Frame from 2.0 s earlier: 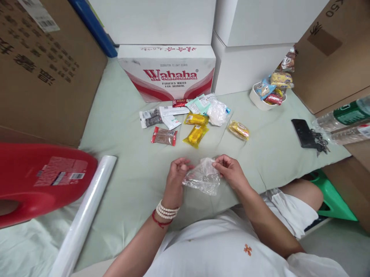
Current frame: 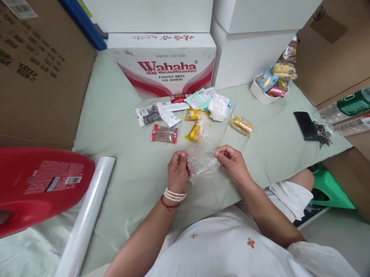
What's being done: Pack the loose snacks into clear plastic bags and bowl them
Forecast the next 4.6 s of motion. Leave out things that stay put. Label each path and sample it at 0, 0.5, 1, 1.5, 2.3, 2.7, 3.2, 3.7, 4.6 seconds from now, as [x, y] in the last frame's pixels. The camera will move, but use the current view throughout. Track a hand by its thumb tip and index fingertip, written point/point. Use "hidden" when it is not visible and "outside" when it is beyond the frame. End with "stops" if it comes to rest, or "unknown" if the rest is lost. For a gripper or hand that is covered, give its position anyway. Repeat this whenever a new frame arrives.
clear plastic wrap sheet: [202, 158] [213, 151] [215, 153] [217, 150] [213, 166] [228, 176] [204, 182] [210, 179] [208, 180]
left hand: [186, 152]/[189, 156] [195, 157]/[198, 160] [202, 162]/[200, 164] [206, 163]/[204, 167] [202, 157]/[202, 163] [209, 165]/[210, 172] [168, 174]/[166, 164] [187, 156]/[187, 167] [163, 163]/[163, 162]
right hand: [213, 153]/[216, 156] [228, 145]/[231, 148] [237, 145]/[240, 141] [207, 162]/[210, 166] [216, 168]/[219, 171] [214, 166]/[213, 169] [220, 161]/[216, 163] [229, 162]/[225, 164] [229, 147]/[229, 151]

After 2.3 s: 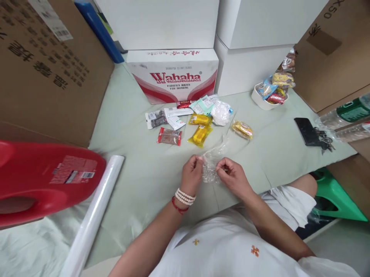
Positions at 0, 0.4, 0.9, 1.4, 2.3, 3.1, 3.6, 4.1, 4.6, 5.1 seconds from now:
clear plastic wrap sheet: [212, 162] [224, 168] [203, 176] [209, 174] [207, 175] [214, 177] [210, 174] [210, 174] [208, 164] [201, 162]
yellow snack packet: [201, 135] [201, 135] [201, 135] [201, 135] [201, 135] [198, 136] [218, 132] [207, 167] stops
left hand: [204, 158]/[204, 164] [210, 164]/[211, 172] [171, 173]/[169, 163] [189, 156]/[189, 167] [167, 162]/[167, 161] [190, 181]/[190, 166] [191, 182]/[188, 165] [187, 208]/[185, 186] [178, 179]/[176, 186] [184, 175]/[183, 165]
right hand: [217, 168]/[219, 172] [215, 165]/[214, 169] [220, 162]/[217, 164] [229, 163]/[226, 165] [230, 149]/[230, 154] [208, 130]/[195, 128] [224, 138]/[217, 128] [228, 190]/[221, 176] [231, 164]/[226, 167] [226, 157]/[223, 161]

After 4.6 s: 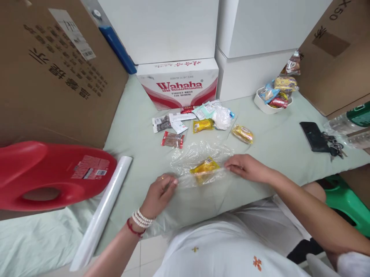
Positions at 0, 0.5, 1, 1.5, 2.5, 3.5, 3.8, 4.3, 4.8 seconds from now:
clear plastic wrap sheet: [201, 168] [197, 165] [200, 162] [196, 170] [204, 177] [210, 171] [207, 172] [202, 171] [210, 172]
yellow snack packet: [205, 169] [205, 169] [209, 170] [205, 177] [205, 177] [211, 173] [208, 172] [201, 173] [211, 172]
left hand: [177, 180]/[176, 187] [182, 177]/[181, 167] [200, 169]/[205, 170] [171, 162]/[170, 159] [192, 190]/[200, 190] [206, 188]/[209, 173] [204, 185]/[210, 173] [178, 188]/[184, 181] [208, 177]/[211, 175]
right hand: [228, 168]/[224, 171] [225, 161]/[222, 165] [224, 160]/[222, 160] [207, 168]/[206, 170] [211, 184]/[199, 185] [224, 167]/[224, 159] [218, 165]/[219, 166] [198, 186]/[194, 173] [215, 172]/[212, 165]

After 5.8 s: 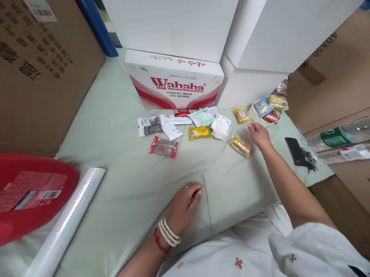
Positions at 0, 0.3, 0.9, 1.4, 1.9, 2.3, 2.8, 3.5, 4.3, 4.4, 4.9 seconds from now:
plastic-wrapped yellow snack packet: [240, 145] [237, 148] [250, 122] [251, 128] stops
clear plastic wrap sheet: [221, 128] [221, 128] [221, 128] [227, 139] [202, 169] [219, 167] [201, 172] [199, 169] [200, 162] [199, 165] [197, 173]
small folded clear plastic piece: hidden hidden hidden [230, 136] [230, 155] [230, 167] [211, 156] [239, 137] stops
left hand: [201, 191]/[204, 190] [202, 191]/[205, 190] [202, 192]/[206, 191] [197, 180]/[197, 173] [205, 172]/[200, 159] [201, 174]/[213, 181] [197, 178]/[196, 170] [194, 170]/[193, 167] [190, 165]/[187, 160] [189, 163]/[185, 159] [189, 162]/[185, 151]
right hand: [248, 126]/[246, 127] [237, 145]/[239, 145] [245, 115]/[245, 115] [242, 136]/[241, 138] [242, 156]/[243, 159] [237, 188]/[233, 188] [209, 161]/[213, 150] [242, 149]/[244, 143] [218, 171]/[216, 171] [220, 175]/[217, 175] [214, 172]/[211, 169]

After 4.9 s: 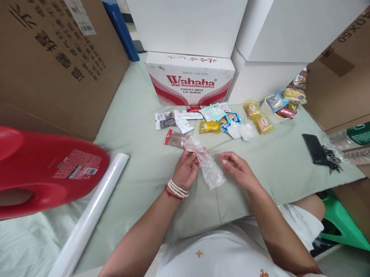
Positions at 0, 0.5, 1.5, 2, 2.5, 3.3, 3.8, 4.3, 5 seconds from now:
clear plastic wrap sheet: [207, 165] [208, 161] [209, 164] [219, 163] [220, 172] [211, 187] [213, 178] [219, 170] [220, 170]
left hand: [199, 152]/[196, 143] [214, 165]/[208, 166] [211, 164]/[204, 156] [212, 165]/[209, 165] [214, 173]/[210, 159] [200, 197]/[189, 178] [203, 185]/[210, 175] [198, 193]/[210, 190] [211, 191]/[213, 193]
right hand: [223, 162]/[220, 161] [213, 167]/[211, 168] [226, 163]/[226, 167] [235, 159]/[233, 156] [237, 160]/[237, 161] [237, 165]/[237, 167] [230, 155]/[228, 155] [238, 149]/[238, 151] [224, 211]/[218, 204]

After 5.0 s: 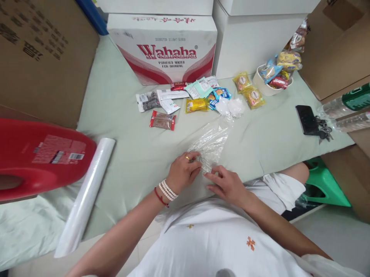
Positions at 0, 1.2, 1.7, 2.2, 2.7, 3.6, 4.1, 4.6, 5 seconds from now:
clear plastic wrap sheet: [209, 148] [199, 157] [198, 155] [199, 159] [193, 158] [200, 153] stops
white snack packet with barcode: [212, 82] [212, 82] [212, 82] [212, 82] [212, 82] [212, 82] [215, 76] [193, 145] [193, 148]
left hand: [199, 167]/[201, 169] [187, 159]/[173, 141] [171, 141]/[172, 150] [182, 161]/[184, 158] [171, 154]/[165, 140] [187, 164]/[190, 152] [189, 169]/[190, 152] [182, 166]/[180, 148] [173, 184]/[178, 177]
right hand: [212, 182]/[206, 177] [206, 147]/[201, 149] [223, 146]/[220, 148] [205, 145]/[202, 144] [205, 135]/[206, 139] [228, 91]/[227, 91] [218, 79]/[226, 72] [203, 150]/[197, 140] [219, 178]/[213, 169]

